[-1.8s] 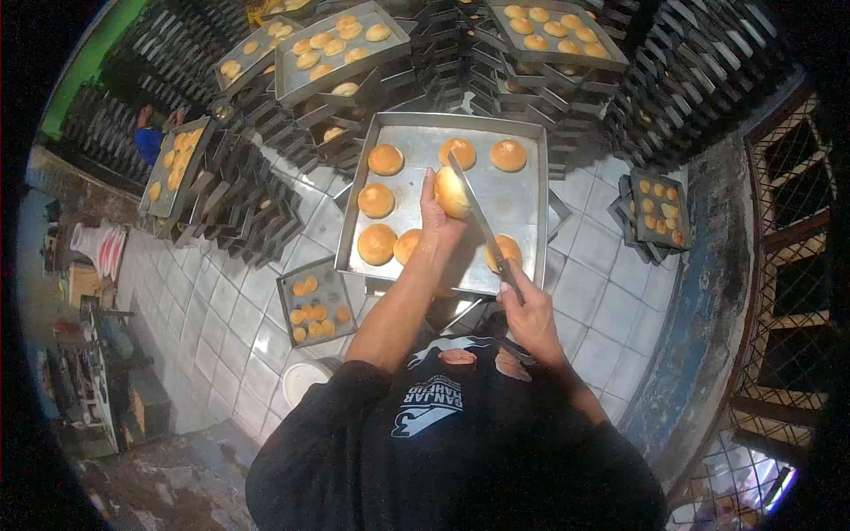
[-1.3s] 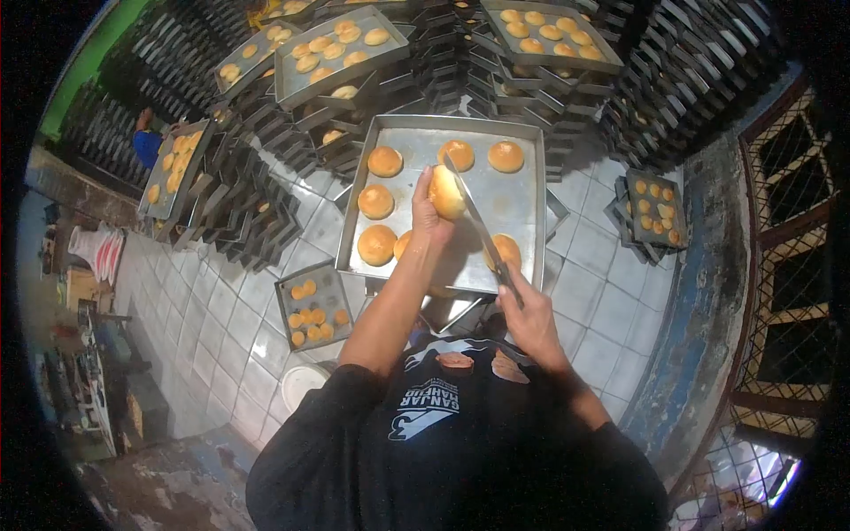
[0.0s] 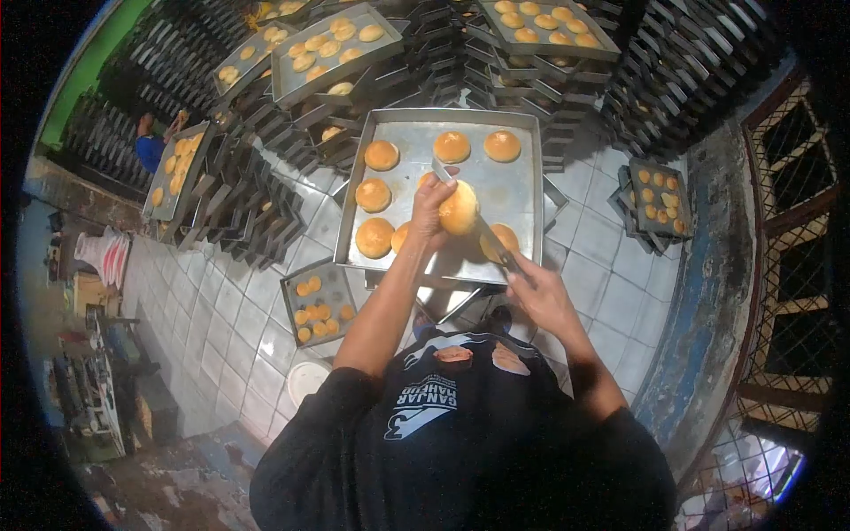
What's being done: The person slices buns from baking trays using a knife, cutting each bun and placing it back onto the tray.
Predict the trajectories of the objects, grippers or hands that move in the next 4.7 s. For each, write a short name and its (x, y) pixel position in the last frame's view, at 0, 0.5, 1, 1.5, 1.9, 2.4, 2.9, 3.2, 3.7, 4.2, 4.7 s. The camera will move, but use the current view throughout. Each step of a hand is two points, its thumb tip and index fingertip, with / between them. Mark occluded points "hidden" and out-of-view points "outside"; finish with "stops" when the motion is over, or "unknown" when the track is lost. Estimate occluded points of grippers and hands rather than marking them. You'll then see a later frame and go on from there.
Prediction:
long knife with black handle: (485, 228) (480, 224) (477, 215) (492, 222) (501, 230) (572, 283) (581, 262) (572, 229) (481, 211) (476, 222) (477, 213)
golden round bun: (458, 207) (451, 199) (456, 194) (476, 195) (492, 198) (509, 197) (515, 203) stops
golden round bun: (502, 146) (502, 146) (502, 146) (502, 146) (502, 146) (502, 146) (510, 147) (521, 149) (438, 178) (436, 176) (444, 179)
left hand: (453, 183)/(457, 174) (438, 173)/(446, 173) (439, 170)/(452, 173) (448, 172)/(470, 175) (467, 182)/(494, 184) (490, 171)/(504, 180) (511, 133)/(495, 136) (528, 145)/(518, 138) (412, 156)/(435, 159) (411, 149)/(433, 154) (422, 149)/(442, 156)
right hand: (512, 278)/(511, 252) (505, 272)/(506, 248) (494, 261)/(497, 239) (501, 261)/(504, 237) (507, 257)/(511, 236) (579, 332)/(578, 316) (590, 314)/(579, 319) (580, 281)/(579, 263) (504, 267)/(507, 243) (500, 281)/(503, 255) (499, 274)/(505, 247)

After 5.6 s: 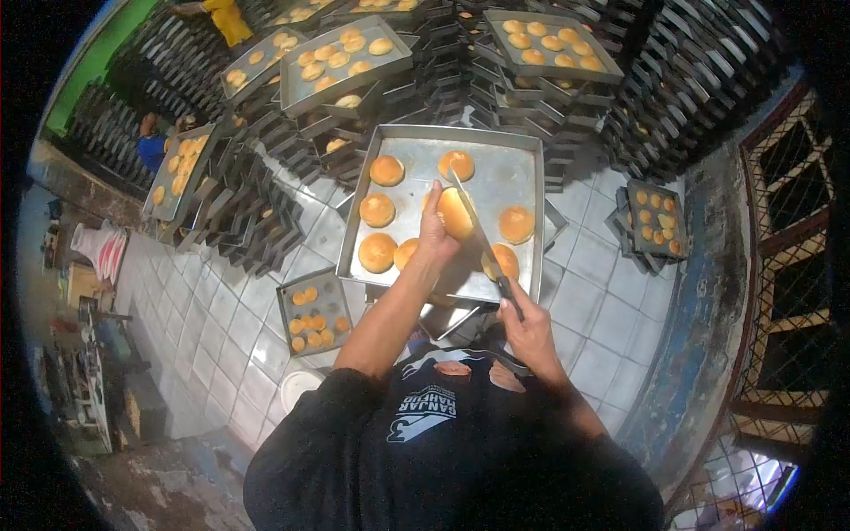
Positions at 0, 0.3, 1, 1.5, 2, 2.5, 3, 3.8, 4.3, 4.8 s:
long knife with black handle: (486, 246) (482, 240) (483, 245) (484, 246) (489, 251) (515, 268) (550, 290) (479, 237) (465, 247) (465, 231)
golden round bun: (456, 212) (455, 212) (463, 228) (470, 230) (473, 226) (483, 204) (499, 181) stops
golden round bun: (456, 166) (456, 166) (456, 166) (456, 166) (456, 166) (456, 166) (460, 166) (430, 193) (422, 198) (436, 202)
left hand: (432, 181)/(454, 193) (428, 179)/(451, 189) (440, 194)/(460, 199) (450, 194)/(472, 201) (449, 190)/(477, 199) (460, 167)/(484, 177) (461, 155)/(443, 154) (403, 173)/(429, 175) (394, 175)/(419, 176) (411, 179)/(431, 184)
right hand: (504, 303)/(507, 277) (501, 289)/(506, 262) (501, 289)/(502, 266) (497, 280)/(499, 259) (501, 286)/(503, 263) (534, 319)/(535, 296) (560, 342)/(559, 324) (500, 292)/(502, 268) (487, 302)/(491, 278) (485, 284)/(491, 259)

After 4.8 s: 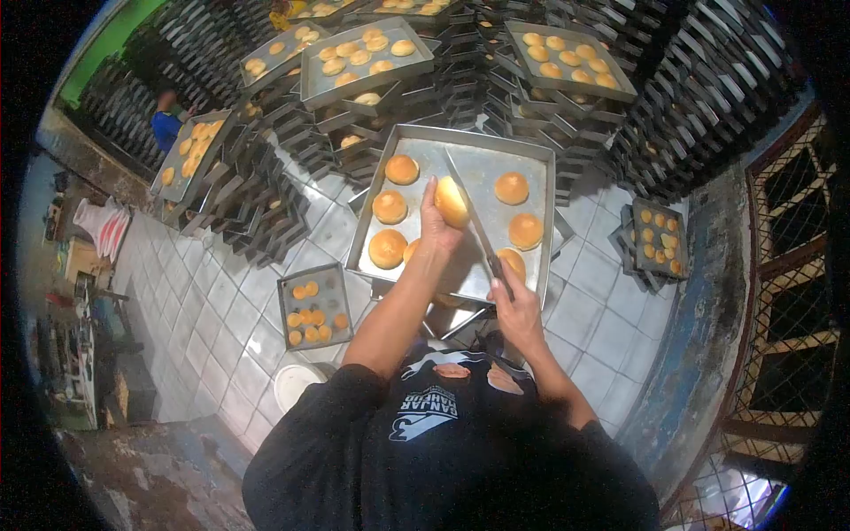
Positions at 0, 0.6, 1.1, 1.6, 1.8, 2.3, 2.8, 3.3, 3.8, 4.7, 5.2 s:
long knife with black handle: (479, 231) (486, 240) (496, 242) (495, 249) (492, 242) (490, 249) (492, 251) (488, 242) (491, 246) (559, 235) (544, 219)
golden round bun: (452, 202) (455, 215) (464, 232) (464, 233) (468, 230) (463, 227) (456, 217) (463, 212) (478, 219) (460, 173) (460, 173)
left hand: (429, 177)/(448, 184) (441, 186)/(452, 191) (463, 203)/(468, 206) (466, 207)/(471, 205) (467, 201)/(471, 198) (463, 197)/(467, 196) (444, 185)/(457, 192) (441, 181)/(461, 188) (454, 190)/(477, 196) (432, 268)/(435, 281) (440, 275)/(440, 281)
right hand: (496, 284)/(503, 261) (507, 294)/(507, 273) (521, 289)/(520, 269) (521, 288)/(519, 270) (515, 279)/(514, 262) (514, 291)/(514, 272) (514, 290)/(510, 271) (505, 281)/(503, 265) (494, 270)/(495, 252) (556, 271)/(557, 265) (544, 259)/(541, 257)

